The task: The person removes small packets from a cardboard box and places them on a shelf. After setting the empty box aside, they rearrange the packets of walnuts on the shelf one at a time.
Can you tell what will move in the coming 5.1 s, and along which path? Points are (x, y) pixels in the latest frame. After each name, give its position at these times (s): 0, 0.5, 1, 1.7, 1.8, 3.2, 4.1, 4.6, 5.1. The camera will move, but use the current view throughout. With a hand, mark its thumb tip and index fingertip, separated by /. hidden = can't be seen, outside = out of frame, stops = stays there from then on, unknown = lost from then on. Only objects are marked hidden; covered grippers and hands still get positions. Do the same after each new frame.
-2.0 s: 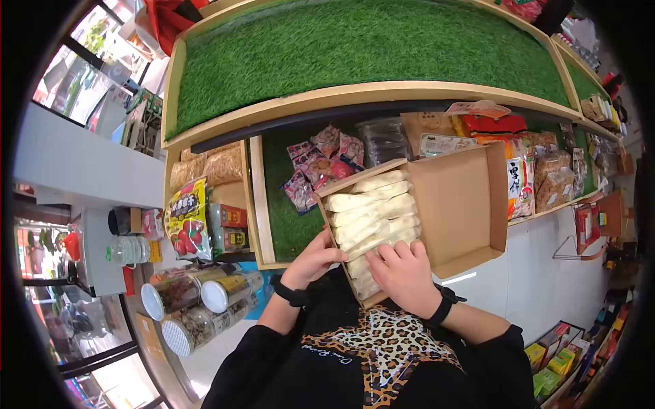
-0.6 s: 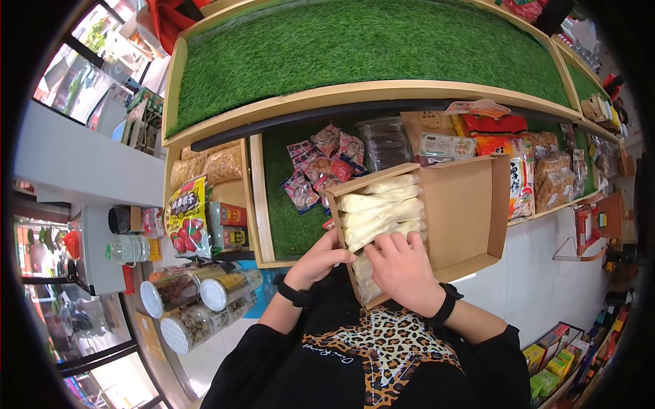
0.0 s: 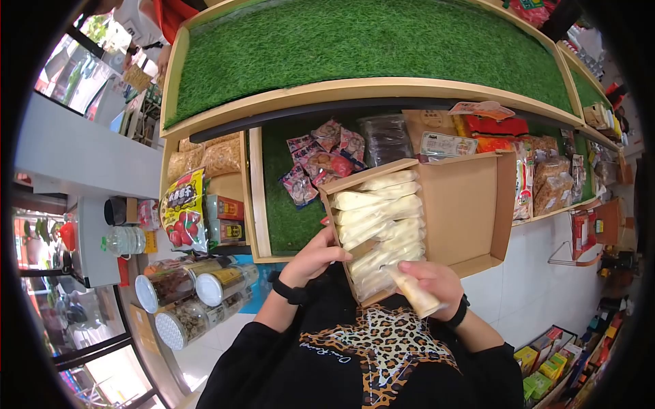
clear-wrapped cream snack bar: (414, 290) (442, 285) (444, 266) (370, 254) (367, 258) (401, 257) (416, 239) (419, 311) (400, 294)
right hand: (401, 296)/(408, 291) (421, 303)/(453, 275) (449, 274)/(452, 246) (380, 271)/(367, 253) (377, 272)/(365, 254) (402, 270)/(395, 254) (427, 230)/(406, 219) (421, 316)/(409, 303) outside/(433, 399)

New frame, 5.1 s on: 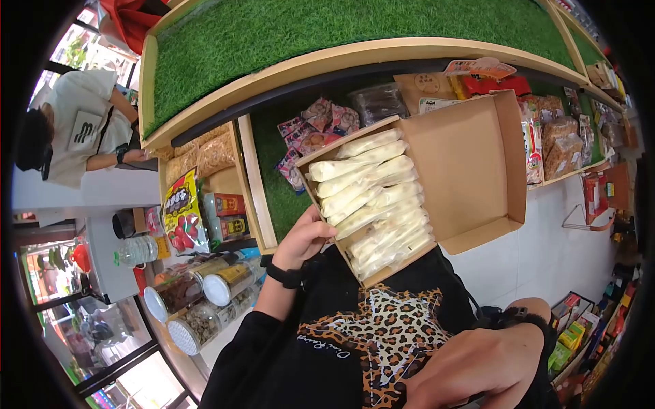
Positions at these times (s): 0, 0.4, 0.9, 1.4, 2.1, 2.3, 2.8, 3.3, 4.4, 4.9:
clear-wrapped cream snack bar: (397, 292) (385, 276) (372, 261) (377, 247) hidden hidden hidden hidden hidden hidden
clear-wrapped speckled cream snack bar: hidden hidden hidden hidden (380, 186) (381, 186) (387, 187) (390, 188) (410, 202) (409, 213)
right hand: outside outside (391, 261)/(379, 249) (384, 257)/(372, 243) (409, 178)/(409, 180) (411, 179)/(412, 181) (415, 178)/(417, 181) (415, 180)/(418, 178) (437, 196)/(436, 193) (437, 209)/(437, 208)

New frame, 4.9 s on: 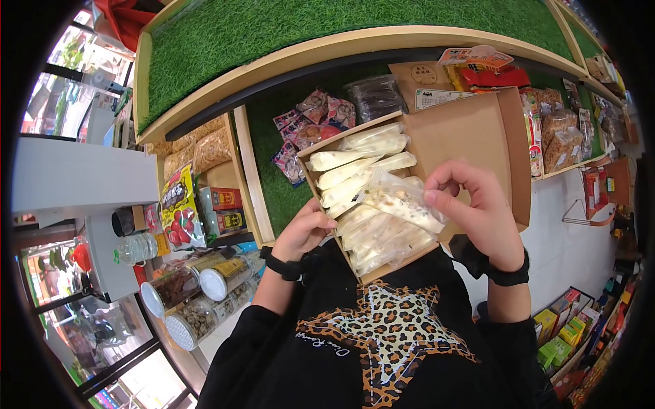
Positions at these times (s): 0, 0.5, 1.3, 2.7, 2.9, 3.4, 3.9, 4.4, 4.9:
brown cardboard box with hinged lid: (413, 179) (413, 176) (413, 181) (406, 190) (403, 175) (358, 167) (351, 172) (343, 183) (333, 171)
clear-wrapped speckled cream snack bar: (402, 200) (405, 196) (403, 214) (369, 187) hidden hidden hidden hidden hidden
left hand: (332, 223)/(344, 188) (331, 223)/(343, 188) (331, 225)/(344, 190) (333, 222)/(346, 190) (322, 214)/(334, 188) (316, 204)/(330, 185) (315, 205)/(328, 185) (310, 198)/(325, 183) (307, 193)/(321, 177)
right hand: (431, 196)/(432, 195) (428, 200)/(426, 193) (416, 233)/(421, 218) (403, 194)/(391, 176) (454, 189)/(455, 154) (427, 233)/(444, 175) (406, 230)/(405, 169) (403, 234)/(386, 179) (410, 196)/(417, 160)

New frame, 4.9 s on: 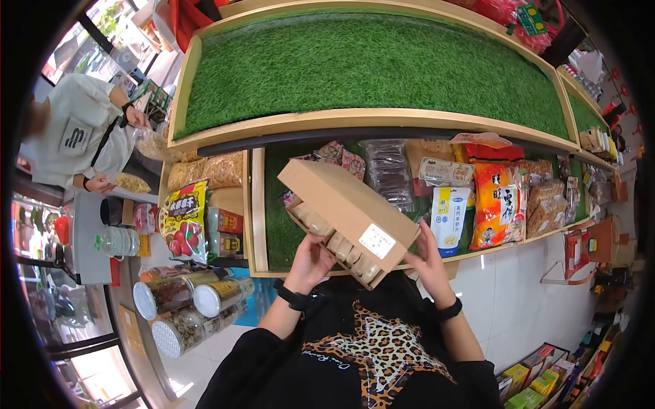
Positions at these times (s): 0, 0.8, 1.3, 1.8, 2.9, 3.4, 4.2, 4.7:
brown cardboard box with hinged lid: (349, 222) (370, 244) (357, 243) (350, 241) (366, 253) (371, 256) (382, 253) (379, 238)
left hand: (322, 237)/(335, 225) (305, 224)/(321, 224) unknown
right hand: (410, 252)/(419, 223) (429, 224)/(416, 217) (419, 234)/(418, 209) (406, 231)/(412, 206) (423, 237)/(425, 225) (427, 244)/(430, 233) (437, 237)/(427, 227) (445, 227)/(433, 215)

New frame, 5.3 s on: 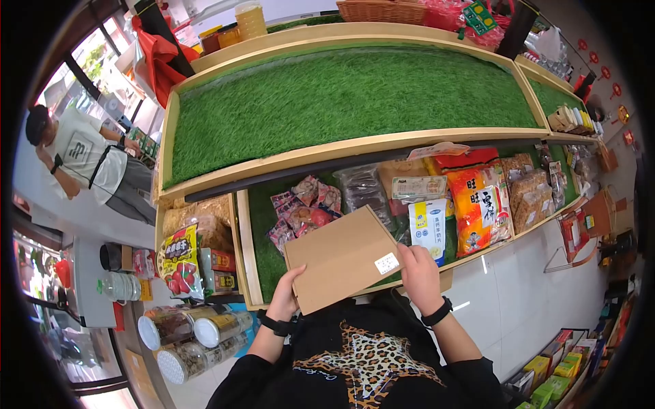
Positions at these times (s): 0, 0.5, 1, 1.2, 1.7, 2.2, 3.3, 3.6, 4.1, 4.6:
brown cardboard box with hinged lid: (342, 260) (349, 262) (349, 250) (350, 253) (345, 255) (348, 255) (400, 269) (388, 243) (384, 240) (382, 244)
left hand: (304, 266)/(313, 264) (307, 270)/(319, 272) (323, 261)/(332, 259) (326, 265)/(333, 263) (325, 266)/(330, 262) (320, 268)/(327, 264) (371, 274)/(372, 274) (372, 271)/(371, 274) (358, 290)/(354, 290) (342, 278)/(328, 264)
right hand: (407, 266)/(403, 247) (402, 257)/(405, 234) (335, 303)/(336, 268) (338, 302)/(329, 278) (341, 302)/(339, 291) (331, 298)/(331, 264) (435, 257)/(433, 248) (404, 223)/(396, 210) (384, 234)/(376, 216) (370, 245)/(367, 225)

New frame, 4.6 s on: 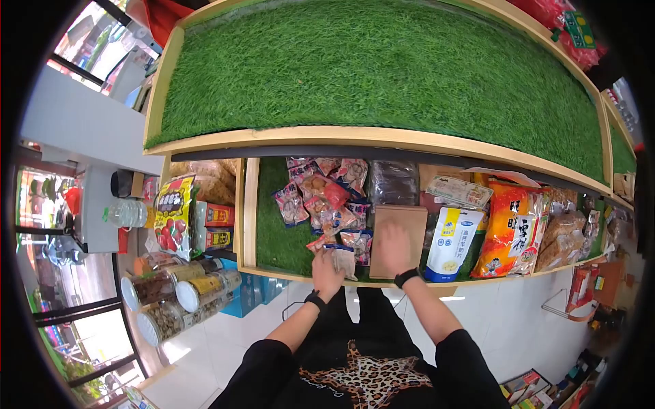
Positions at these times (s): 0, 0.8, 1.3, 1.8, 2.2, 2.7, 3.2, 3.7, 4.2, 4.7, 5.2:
pink and blue walnut packet: (340, 262) (308, 245) (272, 219) (302, 241) (299, 254) (297, 253) (281, 264) (282, 268) (292, 275) (295, 273) (308, 273)
left hand: (342, 269)/(331, 250) (284, 239)/(284, 242) (261, 232)/(280, 220) (289, 269)/(290, 237) (291, 293)/(295, 286) (283, 278)/(299, 275) (276, 270)/(289, 261) (275, 250)/(286, 247) (259, 250)/(262, 219) (288, 274)/(286, 271) (297, 258)/(305, 254)
right hand: (384, 242)/(386, 220) (330, 242)/(333, 239) (277, 267)/(278, 231) (292, 263)/(304, 238) (291, 273)/(295, 258) (302, 272)/(299, 262) (277, 288)/(296, 285) (278, 289)/(290, 288) (303, 288)/(309, 285) (321, 269)/(329, 251) (311, 279)/(312, 266)

